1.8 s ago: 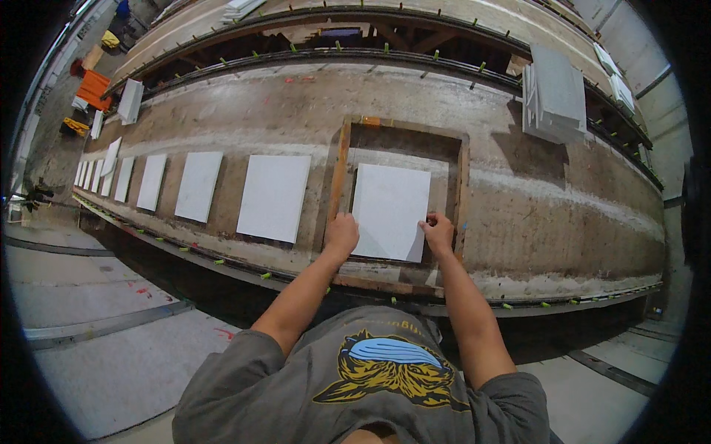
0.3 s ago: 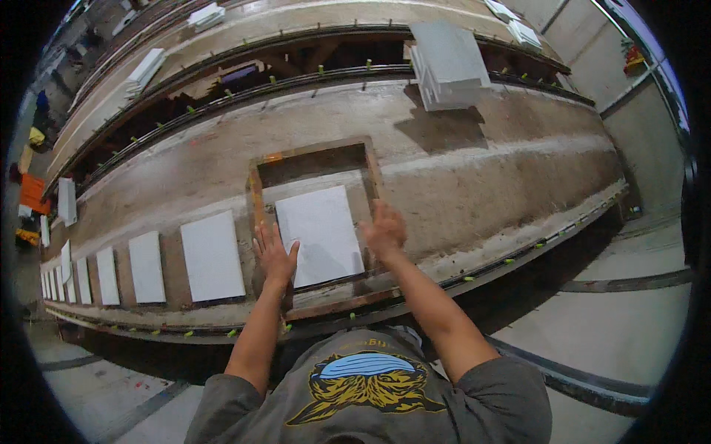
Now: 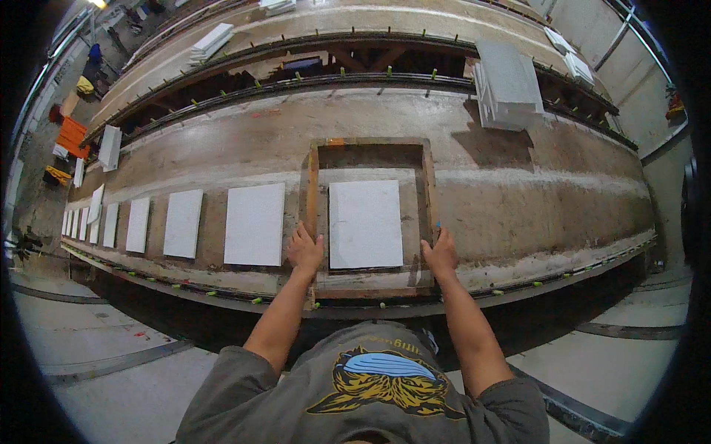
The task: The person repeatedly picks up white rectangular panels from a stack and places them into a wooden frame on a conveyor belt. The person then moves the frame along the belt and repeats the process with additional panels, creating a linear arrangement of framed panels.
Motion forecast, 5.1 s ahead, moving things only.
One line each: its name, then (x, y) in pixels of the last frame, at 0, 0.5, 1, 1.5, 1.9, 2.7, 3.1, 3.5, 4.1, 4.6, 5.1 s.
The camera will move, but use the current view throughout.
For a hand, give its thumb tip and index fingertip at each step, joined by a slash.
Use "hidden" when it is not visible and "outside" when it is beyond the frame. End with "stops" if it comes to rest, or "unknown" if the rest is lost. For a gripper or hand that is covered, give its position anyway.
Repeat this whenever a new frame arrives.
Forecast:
wooden frame: (371, 220) (370, 210) (402, 183) (456, 204) (463, 213) stops
white rectangular panel: hidden hidden hidden hidden hidden hidden hidden (503, 74) (499, 73) (475, 64) (472, 71)
left hand: (321, 238)/(299, 223) (315, 229)/(302, 223) (345, 206)/(332, 205) (415, 223)/(401, 217) (424, 231)/(411, 227) (423, 234)/(406, 226) (424, 232)/(407, 223) (470, 150)/(460, 148) (474, 100)/(467, 97) (448, 105)/(448, 107) (445, 109)/(443, 114)
right hand: (424, 241)/(443, 228) (429, 235)/(441, 230) (465, 212)/(475, 206) (507, 229)/(514, 223) (511, 233)/(518, 225) (509, 235)/(518, 230) (510, 236)/(518, 231) (517, 154)/(523, 150) (514, 99)/(521, 100) (485, 74)/(493, 61) (489, 91)/(495, 78)

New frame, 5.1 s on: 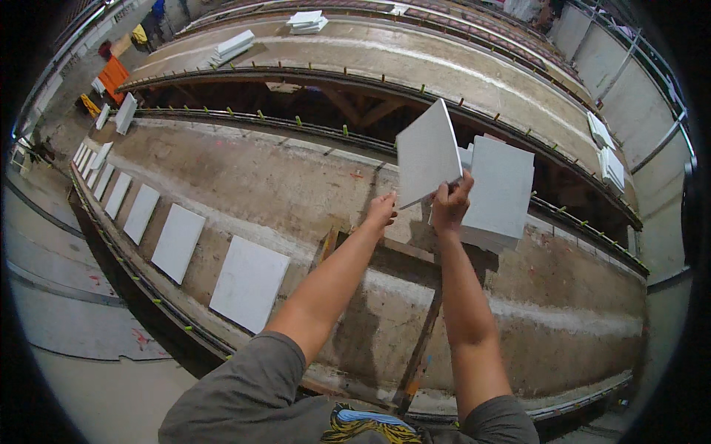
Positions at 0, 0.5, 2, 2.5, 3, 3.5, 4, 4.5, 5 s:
white rectangular panel: (428, 153) (397, 269) (360, 325) stops
stack of white panels: (494, 192) (494, 192) (494, 192) (494, 192) (494, 192) (494, 192) (494, 192) (494, 192) (486, 216)
left hand: (393, 191)/(394, 195) (357, 270)/(355, 258) (327, 329)/(320, 324) (326, 331)/(321, 321) (326, 331)/(320, 324) (326, 330)/(321, 323) (356, 342)/(359, 294) (344, 353)/(364, 304) (440, 257)/(417, 224)
right hand: (447, 184)/(462, 169) (437, 294)/(449, 283) (391, 340)/(400, 330) (391, 342)/(399, 332) (390, 343)/(398, 333) (391, 344)/(400, 334) (382, 319)/(399, 304) (368, 318)/(388, 299) (488, 261)/(484, 267)

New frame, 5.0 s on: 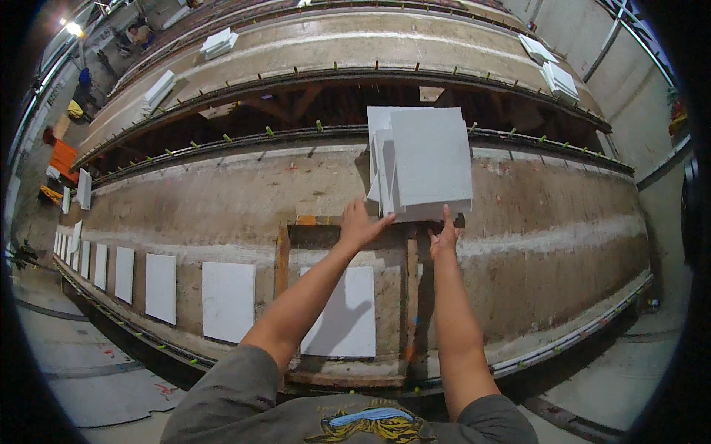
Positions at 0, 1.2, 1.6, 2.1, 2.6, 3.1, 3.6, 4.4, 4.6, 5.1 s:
wooden frame: (347, 302) (347, 302) (347, 302) (348, 300) (349, 298) (417, 300) (450, 296) (454, 295) stops
white rectangular panel: (430, 154) (420, 121) stops
stack of white panels: (421, 163) (416, 133) stops
left hand: (393, 218)/(362, 194) (397, 162)/(355, 147) (344, 248)/(317, 224) (293, 306)/(281, 302) (290, 305)/(277, 295) (359, 313)/(345, 306) (396, 310)/(381, 303) (401, 308)/(385, 299) (401, 309)/(387, 300) (405, 314)/(390, 306)
right hand: (447, 207)/(448, 214) (434, 174)/(443, 188) (399, 267)/(421, 247) (411, 312)/(427, 300) (421, 311)/(436, 298) (481, 306)/(492, 293) (498, 295)/(509, 279) (501, 297)/(512, 280) (499, 298)/(512, 279) (458, 313)/(458, 295)

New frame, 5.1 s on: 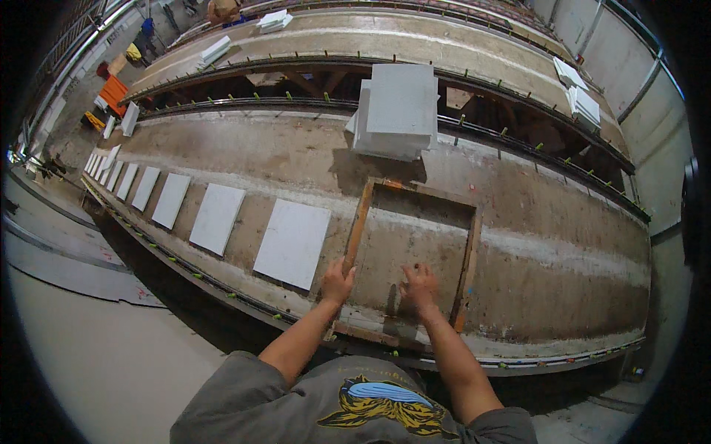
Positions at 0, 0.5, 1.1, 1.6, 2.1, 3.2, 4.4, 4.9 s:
white rectangular panel: (401, 99) (401, 99) (401, 99) (383, 92) (359, 139) (404, 262) stops
left hand: (355, 269)/(344, 258) (355, 273)/(344, 260) (364, 152)/(356, 149) (362, 135)/(362, 143) (336, 167)/(338, 170) (377, 273)/(367, 266) (374, 278)/(363, 275) (391, 291)/(387, 247)
right hand: (405, 286)/(409, 267) (453, 261)/(469, 247) (425, 152)/(436, 148) (390, 120)/(398, 113) (395, 182)/(403, 162) (431, 278)/(437, 266) (427, 285)/(435, 272) (413, 268)/(431, 250)

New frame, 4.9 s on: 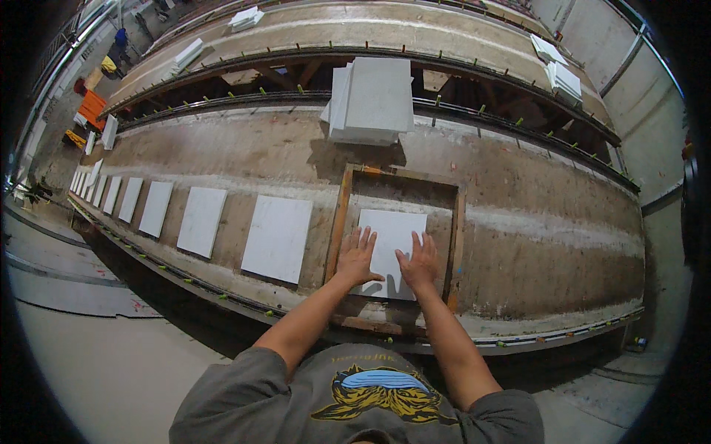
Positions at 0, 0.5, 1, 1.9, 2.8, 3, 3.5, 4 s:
wooden frame: (394, 249) (394, 249) (394, 249) (397, 252) (472, 237) (487, 244) (491, 257) (495, 264)
left hand: (379, 277)/(372, 233) (376, 294)/(376, 241) (373, 279)/(361, 237) (342, 266)/(328, 254) (415, 253)/(400, 241) (434, 258)/(419, 247) (439, 271)/(424, 260) (443, 279)/(428, 268)
right hand: (400, 253)/(416, 233) (390, 255)/(402, 234) (412, 252)/(428, 231) (449, 280)/(468, 264) (513, 263)/(529, 249) (523, 269)/(537, 255) (525, 277)/(538, 263) (528, 285)/(541, 271)

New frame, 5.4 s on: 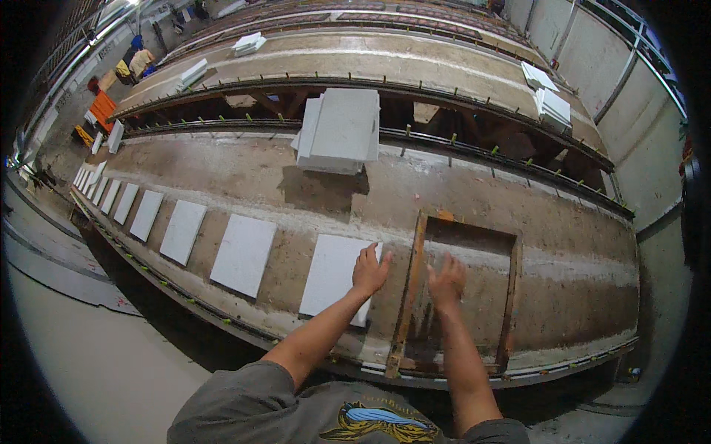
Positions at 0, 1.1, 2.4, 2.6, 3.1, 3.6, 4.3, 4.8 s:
white rectangular panel: (344, 124) (340, 129) (460, 287) (455, 293) (449, 297) (449, 299) (452, 300) (455, 300)
left hand: (390, 256)/(374, 244) (310, 156)/(309, 156) (430, 308)/(423, 301) (424, 314)/(416, 309) (416, 316)/(407, 314) (416, 317)/(407, 313) (433, 331)/(438, 291) (433, 334)/(437, 291)
right hand: (431, 268)/(449, 252) (372, 158)/(371, 159) (478, 306)/(480, 300) (471, 311)/(472, 307) (464, 315)/(465, 311) (464, 317)/(465, 313) (465, 307)/(472, 294) (460, 301)/(476, 281)

